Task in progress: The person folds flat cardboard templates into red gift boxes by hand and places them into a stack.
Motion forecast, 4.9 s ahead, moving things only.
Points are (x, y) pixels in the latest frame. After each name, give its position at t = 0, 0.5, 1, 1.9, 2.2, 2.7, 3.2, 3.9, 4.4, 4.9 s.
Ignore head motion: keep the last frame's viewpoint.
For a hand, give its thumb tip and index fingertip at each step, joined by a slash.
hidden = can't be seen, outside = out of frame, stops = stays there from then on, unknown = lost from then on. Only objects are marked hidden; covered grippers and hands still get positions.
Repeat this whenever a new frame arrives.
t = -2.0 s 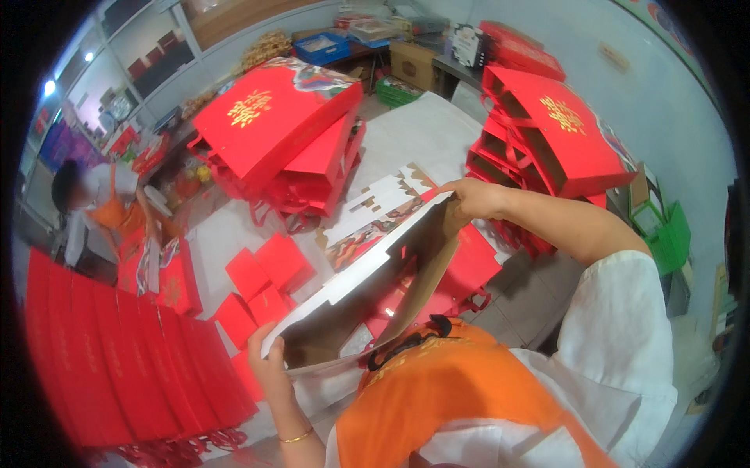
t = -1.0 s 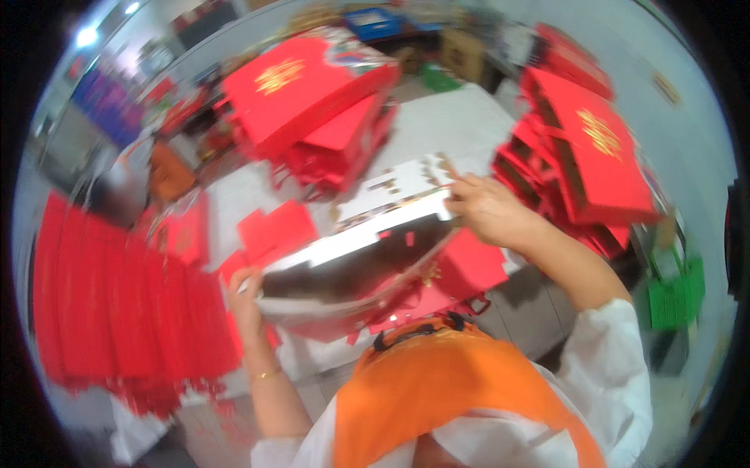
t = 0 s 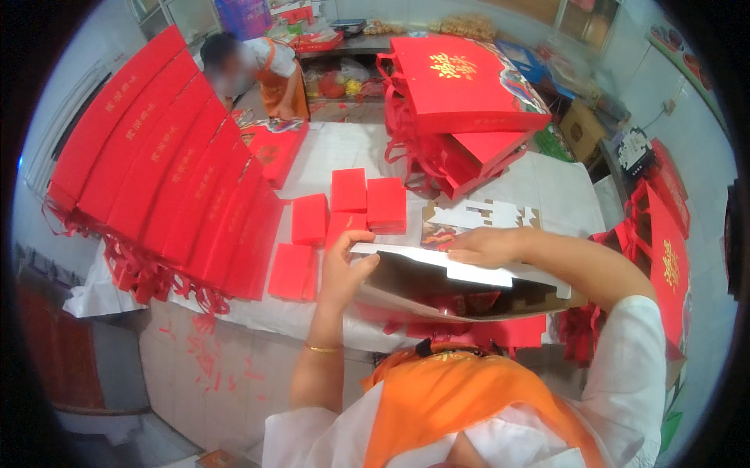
red gift box with gold lettering: (457, 284) (431, 295) (419, 308) (421, 311) (434, 300) (463, 287) (463, 274) (473, 272) (469, 279) (462, 289)
left hand: (375, 259)/(371, 239) (357, 282)/(354, 253) (358, 295)/(360, 258) (348, 276)/(356, 249) (352, 276)/(356, 249) (343, 267)/(348, 246) (345, 254)/(345, 237) (349, 262)/(357, 258) (356, 263)/(362, 258) (364, 266)/(368, 262)
right hand: (450, 260)/(449, 256) (385, 271)/(379, 259) (392, 285)/(363, 249) (380, 284)/(374, 256) (399, 272)/(391, 259) (578, 292)/(563, 284) (553, 283)/(546, 265) (553, 262)/(552, 256) (559, 276)/(547, 280) (544, 305)/(547, 287)

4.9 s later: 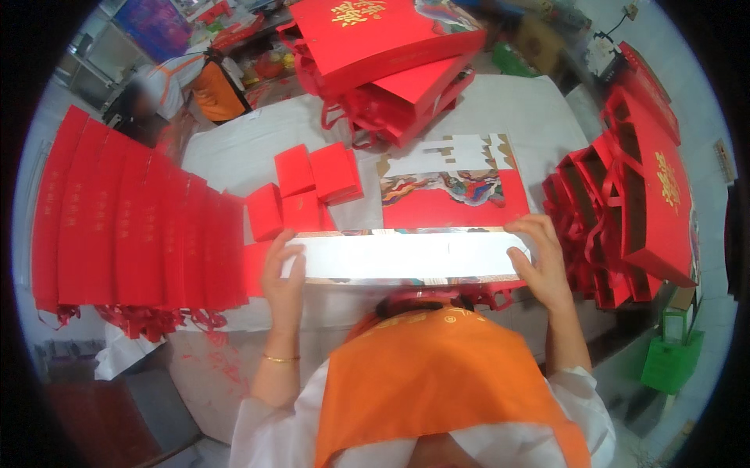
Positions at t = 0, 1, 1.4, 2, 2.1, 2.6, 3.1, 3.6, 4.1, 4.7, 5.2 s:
red gift box with gold lettering: (408, 257) (420, 262) (423, 263) (425, 261) (423, 251) (420, 257) (422, 249) (410, 255) (372, 165) (386, 23) (388, 40)
left hand: (301, 257)/(303, 252) (354, 297)/(377, 265) (350, 299)/(375, 266) (360, 287)/(370, 241) (362, 283)/(358, 218) (398, 282)/(400, 211) (376, 274)/(368, 212) (372, 280)/(359, 218) (311, 305)/(294, 283) (320, 309)/(314, 296) (366, 278)/(371, 272)
right hand: (516, 253)/(514, 232) (491, 301)/(489, 268) (491, 302)/(481, 282) (488, 306)/(491, 278) (490, 296)/(498, 244) (481, 304)/(467, 253) (533, 240)/(530, 208) (484, 296)/(493, 259) (532, 172)/(514, 155) (452, 39)/(445, 45) (500, 190)/(503, 194)

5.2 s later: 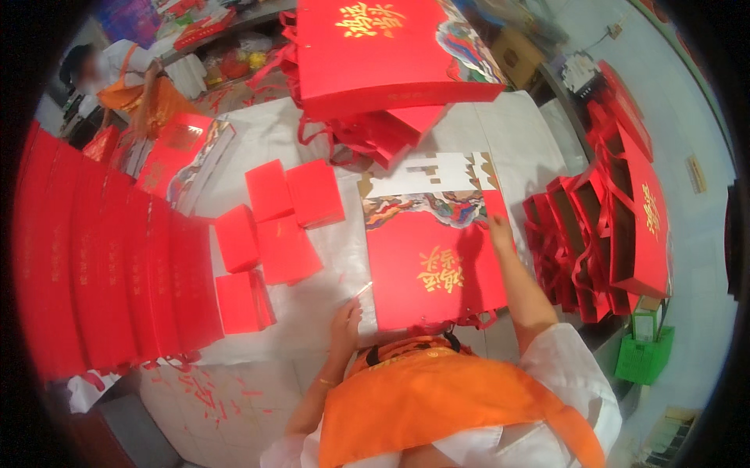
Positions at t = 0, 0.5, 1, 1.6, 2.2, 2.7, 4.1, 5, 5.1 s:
red gift box with gold lettering: (434, 252) (437, 253) (420, 267) (417, 315) (372, 364) (353, 347) (403, 348) (444, 351) (444, 352)
left hand: (356, 310)/(359, 303) (370, 293)/(367, 289) (317, 319)/(328, 311) (270, 313)/(271, 304) (285, 320)/(287, 323) (278, 322)/(292, 310) (308, 302)/(323, 252) (332, 301)/(346, 298) (334, 302)/(348, 299)
right hand: (487, 214)/(488, 217) (502, 290)/(514, 288) (505, 308)/(500, 307) (609, 298)/(579, 285) (409, 365)/(421, 340) (399, 353)/(416, 334) (372, 311)/(350, 263) (495, 332)/(481, 294) (494, 334)/(481, 296)

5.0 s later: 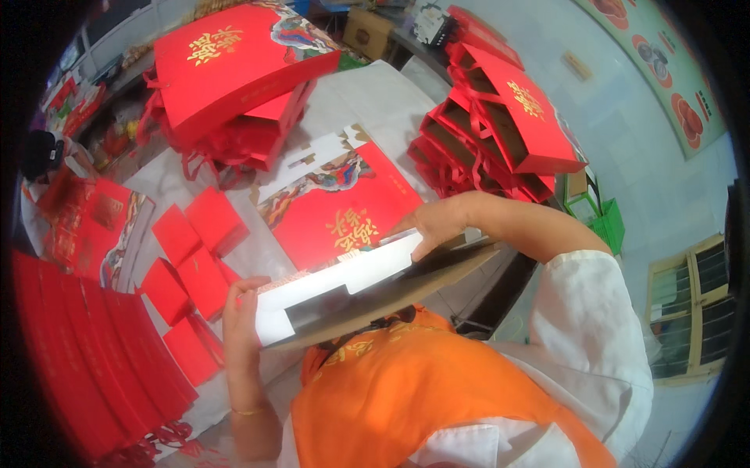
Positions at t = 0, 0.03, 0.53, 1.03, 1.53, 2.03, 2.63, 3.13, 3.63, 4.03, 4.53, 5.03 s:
red gift box with gold lettering: (369, 287) (370, 288) (388, 271) (383, 274) (398, 277) (387, 273) (390, 270) (390, 272) (388, 275) (382, 265) (379, 253) (379, 251)
left hand: (252, 291)/(263, 284) (254, 290)/(265, 284) (254, 302)/(263, 297) (256, 309)/(242, 311) (279, 326)/(268, 327) (280, 317)/(265, 319) (335, 348)/(332, 317) (339, 349)/(342, 326) (333, 342)/(319, 298) (353, 329)/(338, 253) (380, 289)/(367, 221) (380, 290)/(364, 225)
right hand: (416, 255)/(387, 231) (416, 257)/(387, 232) (503, 195)/(469, 175) (464, 224)/(463, 189) (490, 257)/(482, 225) (467, 243)/(472, 222) (457, 284)/(445, 263) (462, 288)/(445, 271) (451, 291)/(434, 239) (434, 282)/(406, 230) (404, 274)/(388, 224) (458, 252)/(457, 227)

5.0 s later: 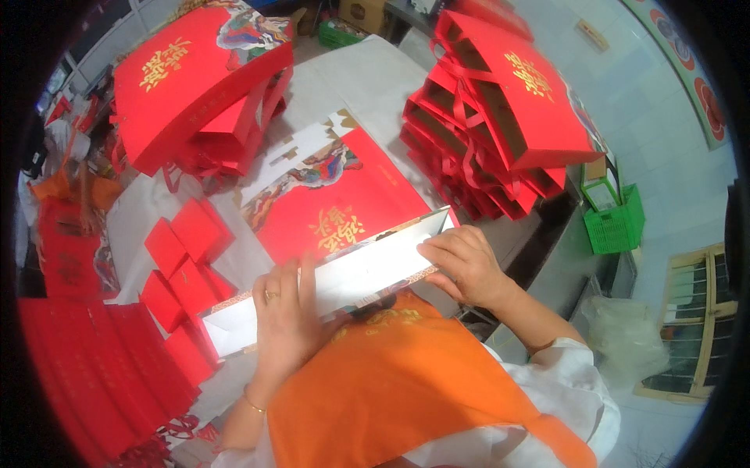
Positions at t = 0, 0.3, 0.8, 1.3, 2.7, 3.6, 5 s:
red gift box with gold lettering: (330, 281) (335, 279) (319, 279) (216, 173) (188, 72) (174, 64) (307, 244)
left hand: (337, 319)/(308, 257) (340, 319)/(313, 254) (297, 325)/(261, 307) (244, 361)/(212, 357) (166, 165)/(169, 165) (131, 172)/(138, 170) (244, 309)/(215, 290)
right hand: (429, 276)/(426, 249) (437, 275)/(434, 237) (411, 275)/(403, 253) (326, 104)/(307, 103) (281, 9)/outside (298, 29)/(307, 25) (402, 216)/(397, 193)

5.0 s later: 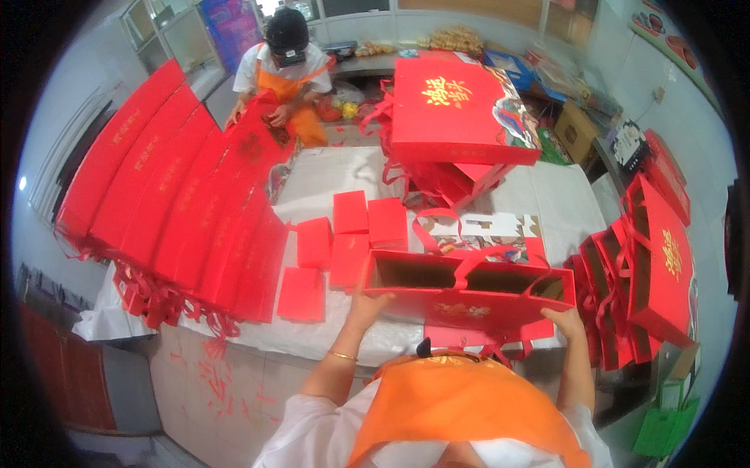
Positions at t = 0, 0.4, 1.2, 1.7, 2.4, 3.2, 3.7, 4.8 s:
red gift box with gold lettering: (466, 292) (459, 285) (474, 128) (457, 96) (445, 95) (445, 106) stops
flat red cardboard box template: (486, 246) (486, 246) (486, 246) (486, 246) (486, 246) (486, 246) (533, 243) (559, 232)
left hand: (394, 298)/(380, 270) (392, 311)/(386, 294) (382, 165)/(397, 164) (435, 99)/(433, 131) (438, 128)/(438, 140) (426, 323)/(417, 326) (421, 315)/(416, 316) (415, 312)/(413, 307)
right hand: (541, 316)/(547, 299) (523, 315)/(528, 297) (613, 275)/(619, 255) (602, 336)/(607, 322) (574, 337)/(577, 325) (546, 342)/(561, 339) (539, 334)/(550, 330) (549, 321)/(547, 330)

